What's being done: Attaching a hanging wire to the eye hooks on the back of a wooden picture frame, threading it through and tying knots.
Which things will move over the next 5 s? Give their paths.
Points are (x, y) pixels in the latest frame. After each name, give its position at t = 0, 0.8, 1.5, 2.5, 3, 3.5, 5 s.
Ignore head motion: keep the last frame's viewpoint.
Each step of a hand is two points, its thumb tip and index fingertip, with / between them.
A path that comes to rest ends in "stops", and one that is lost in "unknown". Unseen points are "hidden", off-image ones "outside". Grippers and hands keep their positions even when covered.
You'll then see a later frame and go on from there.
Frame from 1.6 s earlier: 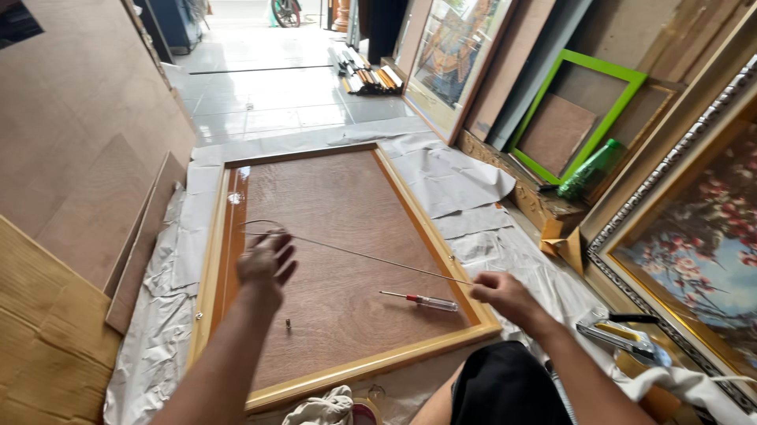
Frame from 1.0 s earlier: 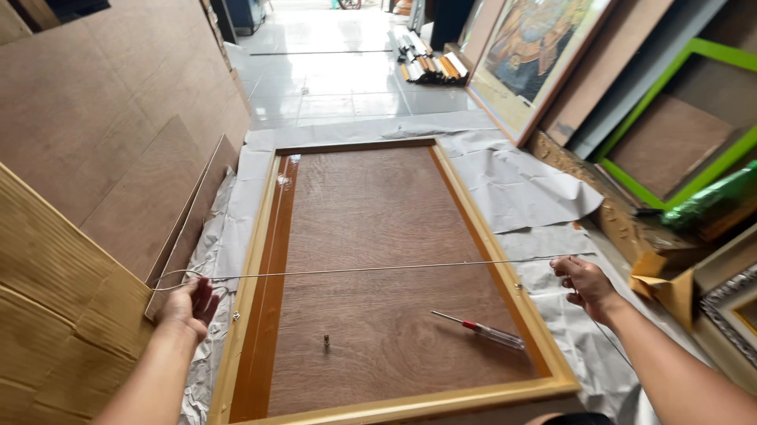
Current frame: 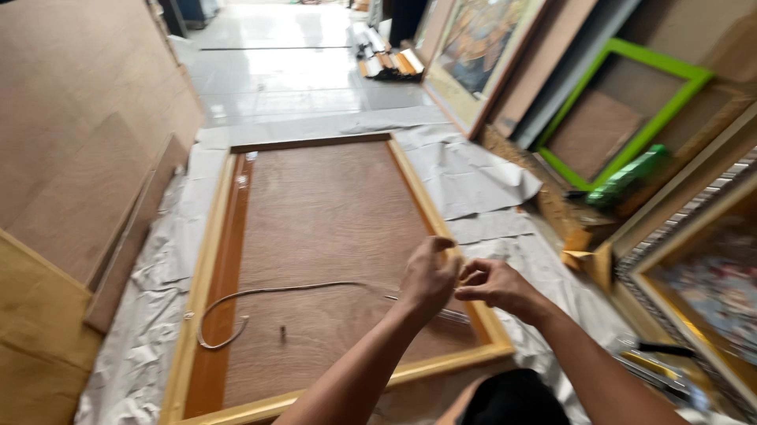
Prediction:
white hanging cord: (313, 286) (341, 346) (374, 263) (268, 374) (299, 316) (238, 347) (334, 357)
spool of white cord: hidden (589, 370) (497, 345) (354, 349) stops
left hand: (459, 254)/(454, 242) (589, 286)/(567, 305) (261, 198)/(253, 202) (356, 325)/(354, 328) (178, 324)/(183, 328) (356, 333)/(352, 322) (541, 328)/(544, 336)
right hand: (454, 294)/(461, 281) (563, 297)/(559, 292) (473, 302)/(479, 323) (352, 331)/(354, 332) (401, 309)/(402, 312) (343, 362)/(347, 361) (545, 362)/(574, 376)

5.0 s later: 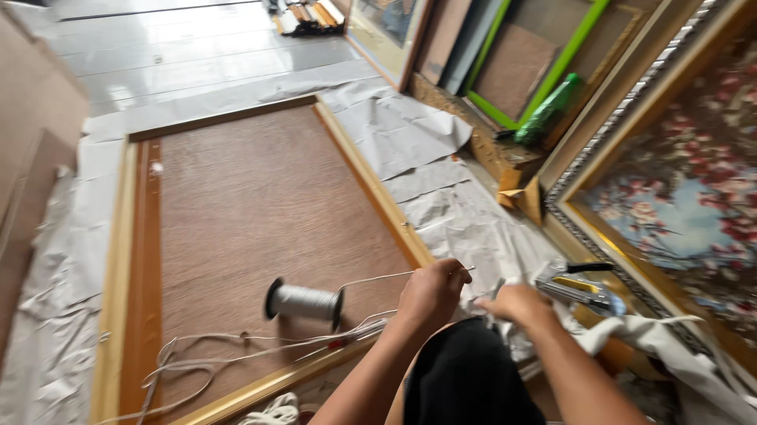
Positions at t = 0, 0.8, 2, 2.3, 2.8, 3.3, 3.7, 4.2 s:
white hanging cord: (260, 348) (219, 379) (186, 384) (187, 383) (188, 385) (191, 387) (190, 388) (199, 385)
black-handled scissors: (494, 297) (272, 288) (203, 389) (206, 360) (203, 364) (199, 364) (198, 366) (216, 354)
left hand: (463, 273)/(467, 280) (179, 344)/(198, 355) (176, 337)/(179, 341) (193, 342)/(195, 343) (185, 347)/(189, 344) (191, 352)/(191, 348) (192, 351)/(189, 347) (181, 346)/(177, 337)
right hand: (477, 301)/(504, 307) (276, 303)/(299, 300) (216, 407)/(209, 413) (224, 366)/(205, 379) (213, 379)/(209, 386) (208, 378)/(206, 387) (207, 382)/(213, 396) (216, 378)/(218, 354)

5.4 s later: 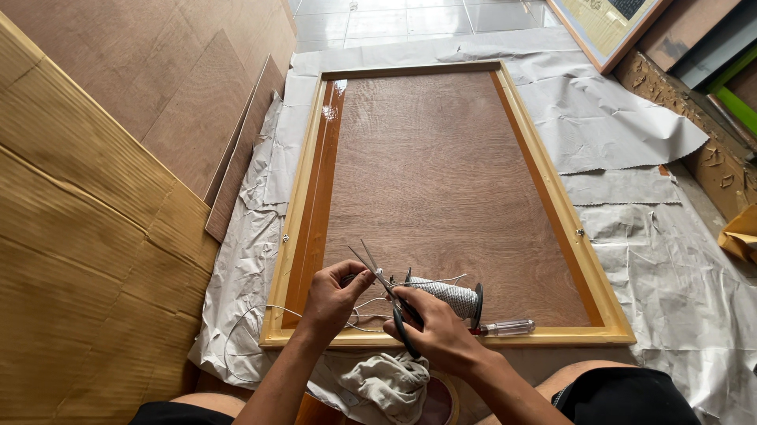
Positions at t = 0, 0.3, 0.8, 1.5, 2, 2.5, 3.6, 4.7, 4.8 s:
black-handled scissors: (393, 295) (393, 296) (391, 295) (389, 299) (389, 300) (391, 305) (381, 301) stops
left hand: (374, 273)/(375, 281) (377, 274)/(378, 278) (374, 271)/(374, 276) (374, 279)/(371, 287) (372, 280)/(371, 286) (368, 284)/(369, 288) (362, 272)/(360, 275) stops
right hand: (386, 325)/(390, 291) (388, 324)/(389, 296) (384, 327)/(389, 292) (384, 330)/(384, 300) (387, 330)/(390, 313) (390, 336)/(390, 320) (374, 328)/(374, 310) (368, 330)/(372, 322) (369, 334)/(371, 316)

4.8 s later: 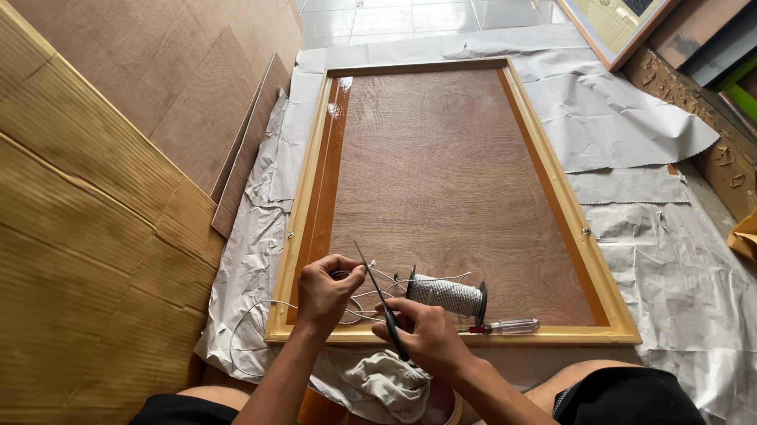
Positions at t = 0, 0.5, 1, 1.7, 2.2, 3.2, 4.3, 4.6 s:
left hand: (364, 268)/(364, 273) (359, 263)/(357, 269) (360, 263)/(359, 266) (361, 260)/(360, 258) (347, 250)/(345, 253) (365, 262)/(366, 272) stops
right hand: (373, 331)/(376, 314) (368, 334)/(369, 319) (369, 332)/(371, 320) (375, 331)/(374, 314) (399, 322)/(368, 331) (382, 316)/(374, 320) (378, 316)/(367, 317) (376, 316)/(366, 318)

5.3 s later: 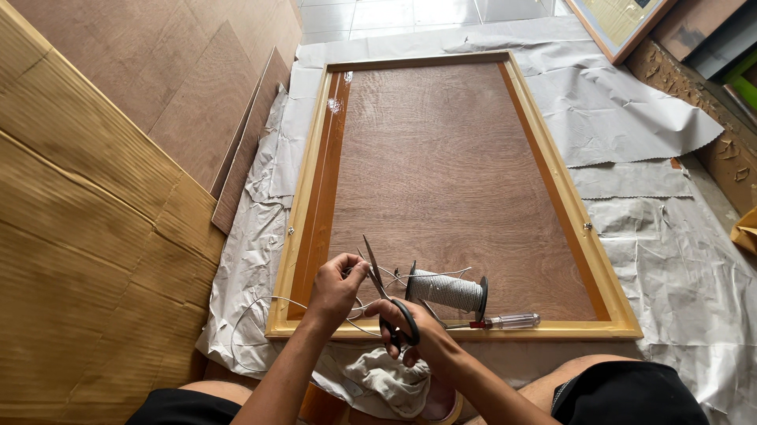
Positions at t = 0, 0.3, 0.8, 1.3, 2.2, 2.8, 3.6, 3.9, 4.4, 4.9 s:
white hanging cord: (358, 307) (362, 307) (362, 308) (393, 299) (376, 280) (377, 286) (356, 286) (349, 285) stops
spool of white cord: (447, 290) (447, 290) (454, 287) (546, 237) (554, 201) stops
black-handled scissors: (386, 296) (386, 298) (415, 288) (490, 272) (490, 280) stops
left hand: (367, 262)/(367, 275) (368, 265)/(368, 279) (371, 270)/(370, 275) (397, 282)/(398, 269) (405, 287)/(399, 282) (393, 281)/(391, 275) (296, 239)/(298, 239) (290, 235)/(296, 233) (290, 238)/(293, 236) (291, 239)/(291, 237)
right hand: (373, 304)/(364, 317) (373, 309)/(391, 327) (410, 283)/(403, 300) (484, 276)/(493, 264) (409, 275)/(407, 274) (400, 263)/(396, 262) (303, 237)/(310, 229) (300, 238)/(306, 234) (294, 242)/(305, 229) (294, 240)/(304, 226)

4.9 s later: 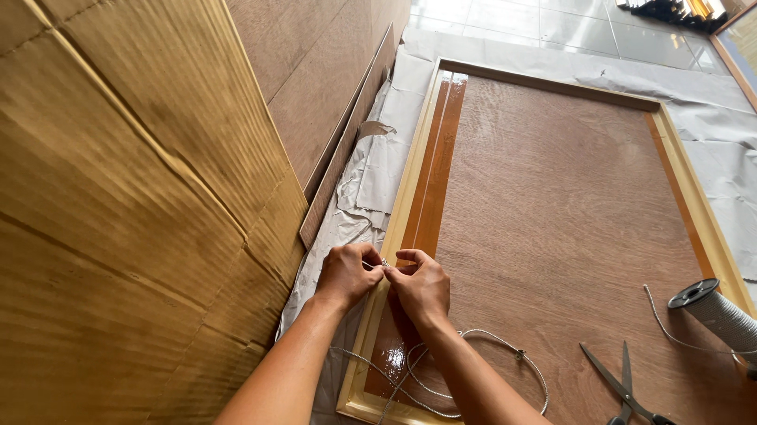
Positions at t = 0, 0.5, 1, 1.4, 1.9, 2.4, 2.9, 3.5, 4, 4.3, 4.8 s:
white hanging cord: (444, 354) (444, 355) (439, 357) (436, 356) (442, 347) (475, 341) (513, 377) (576, 387) (570, 380) (556, 376) (499, 368)
left hand: (380, 268)/(380, 265) (380, 265)/(383, 264) (380, 265)/(382, 265) (376, 258)/(389, 254) (402, 237)/(403, 242) (630, 378)/(631, 374) outside/(584, 418) outside (581, 401)/(550, 389) (555, 388)/(548, 392) (584, 411)/(560, 413)
right hand: (386, 271)/(397, 255) (386, 274)/(398, 251) (386, 276)/(395, 247) (386, 267)/(397, 243) (434, 304)/(437, 298) (567, 393)/(563, 357) outside/(585, 411) outside outside outside (620, 416)/(613, 414)

